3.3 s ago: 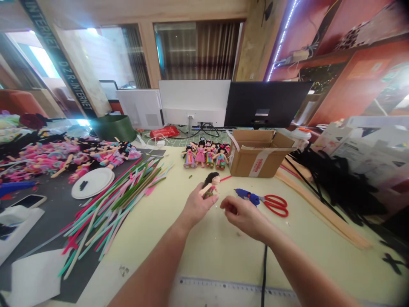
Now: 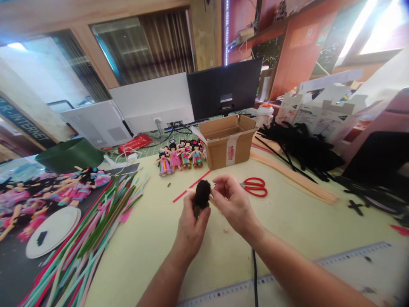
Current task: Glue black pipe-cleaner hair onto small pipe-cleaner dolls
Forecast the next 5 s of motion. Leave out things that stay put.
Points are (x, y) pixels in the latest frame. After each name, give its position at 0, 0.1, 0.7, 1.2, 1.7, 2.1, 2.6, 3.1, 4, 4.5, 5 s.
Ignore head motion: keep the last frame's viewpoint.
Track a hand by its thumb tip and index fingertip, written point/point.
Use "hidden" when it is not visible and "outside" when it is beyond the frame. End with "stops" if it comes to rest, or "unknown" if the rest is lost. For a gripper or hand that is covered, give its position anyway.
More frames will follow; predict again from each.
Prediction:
pipe-cleaner doll in green and pink striped dress: hidden hidden (202, 203) (202, 204) (205, 214) (206, 214) (201, 208) (200, 200) (194, 212) stops
right hand: (211, 191)/(214, 183) (212, 190)/(214, 183) (211, 190)/(213, 191) (213, 188)/(216, 190) (213, 190)/(209, 188) (213, 191)/(210, 191) (211, 190)/(217, 201) (199, 212)/(199, 208) (194, 219)/(195, 223) (196, 212)/(192, 217) (195, 212)/(190, 212)

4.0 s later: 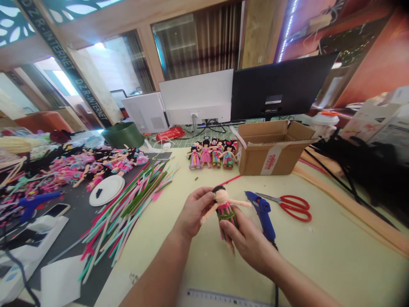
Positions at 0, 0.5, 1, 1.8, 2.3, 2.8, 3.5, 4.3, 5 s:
pipe-cleaner doll in green and pink striped dress: (226, 213) (226, 212) (225, 212) (227, 211) (227, 211) (229, 208) (208, 197) (212, 200) (216, 203)
blue hot glue gun: (263, 211) (263, 211) (263, 211) (263, 211) (263, 211) (263, 211) (263, 211) (283, 207) (280, 202)
left hand: (214, 192)/(215, 191) (214, 191)/(215, 191) (215, 192)/(216, 191) (218, 194)/(220, 190) (219, 195)/(220, 190) (220, 196)/(222, 192) (208, 189)/(213, 187) (213, 193)/(219, 193) (218, 197)/(222, 197)
right hand: (223, 220)/(223, 224) (227, 214)/(221, 217) (226, 214)/(219, 212) (228, 211)/(220, 212) (227, 211)/(220, 210) (231, 208)/(222, 208) (267, 209)/(275, 213) (281, 213)/(288, 221) (273, 223)/(287, 231)

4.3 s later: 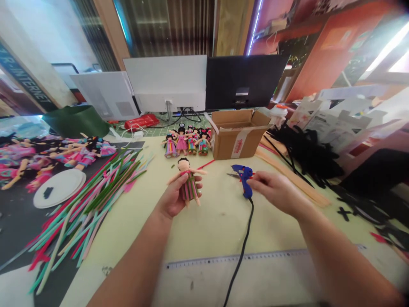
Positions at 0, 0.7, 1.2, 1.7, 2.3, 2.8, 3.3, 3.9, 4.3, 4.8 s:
pipe-cleaner doll in green and pink striped dress: (188, 182) (191, 184) (190, 187) (192, 190) (192, 193) stops
blue hot glue gun: (245, 177) (243, 175) (235, 166) (241, 175) (237, 177) stops
left hand: (188, 175)/(194, 174) (193, 178)/(197, 178) (192, 175)/(197, 182) (193, 175)/(200, 184) (192, 177)/(201, 184) stops
right hand: (244, 185)/(249, 190) (239, 194)/(248, 198) (230, 173)/(229, 174) (235, 172)/(230, 187) (232, 174)/(230, 193) stops

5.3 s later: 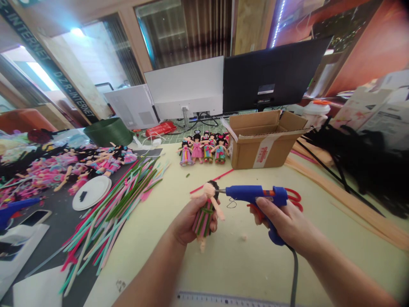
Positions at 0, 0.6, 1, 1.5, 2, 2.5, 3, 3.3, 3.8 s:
pipe-cleaner doll in green and pink striped dress: (205, 213) (204, 208) (200, 204) (202, 206) (203, 208) (208, 212) (216, 217) (217, 217) (224, 220)
blue hot glue gun: (263, 200) (266, 188) (261, 196) (258, 191) stops
small pale bead ornament: (243, 238) (243, 238) (243, 238) (243, 238) (230, 213) (237, 207) (233, 207) (242, 202) (238, 204)
left hand: (207, 194)/(217, 203) (204, 190)/(212, 199) (202, 190)/(207, 199) (203, 191)/(209, 200) (204, 192)/(212, 199) (209, 196)/(219, 205) (219, 204)/(223, 212) (220, 205)/(226, 211) (230, 209)/(231, 208)
right hand: (255, 197)/(254, 217) (256, 190)/(258, 201) (264, 195)/(269, 189) (253, 239)/(250, 243) (231, 215)/(233, 217) (239, 204)/(241, 208) (242, 205)/(247, 209) (241, 200)/(244, 206) (239, 200)/(241, 206)

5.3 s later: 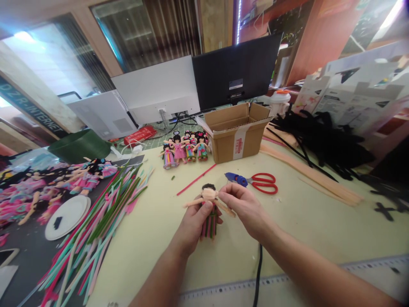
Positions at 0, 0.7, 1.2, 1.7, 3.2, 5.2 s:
pipe-cleaner doll in green and pink striped dress: (209, 212) (210, 213) (210, 213) (211, 214) (198, 218) hidden
left hand: (212, 200)/(215, 203) (213, 202)/(216, 202) (213, 201)/(217, 202) (213, 201)/(216, 203) (193, 195)/(211, 205) unknown
right hand: (217, 191)/(222, 197) (218, 192)/(223, 198) (217, 192)/(223, 196) (217, 193)/(222, 196) (224, 189)/(225, 196) (229, 191)/(223, 191)

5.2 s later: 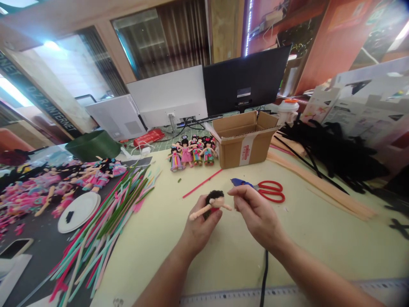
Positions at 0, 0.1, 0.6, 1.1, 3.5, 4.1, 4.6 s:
pipe-cleaner doll in green and pink striped dress: hidden (212, 205) (212, 207) (214, 209) (211, 218) stops
short bent black pipe cleaner: hidden hidden hidden hidden hidden (343, 220) (306, 256)
right hand: (236, 196)/(230, 196) (237, 197)/(230, 197) (225, 207)/(219, 202) (226, 205)/(222, 205) outside (370, 230)/(365, 228) outside

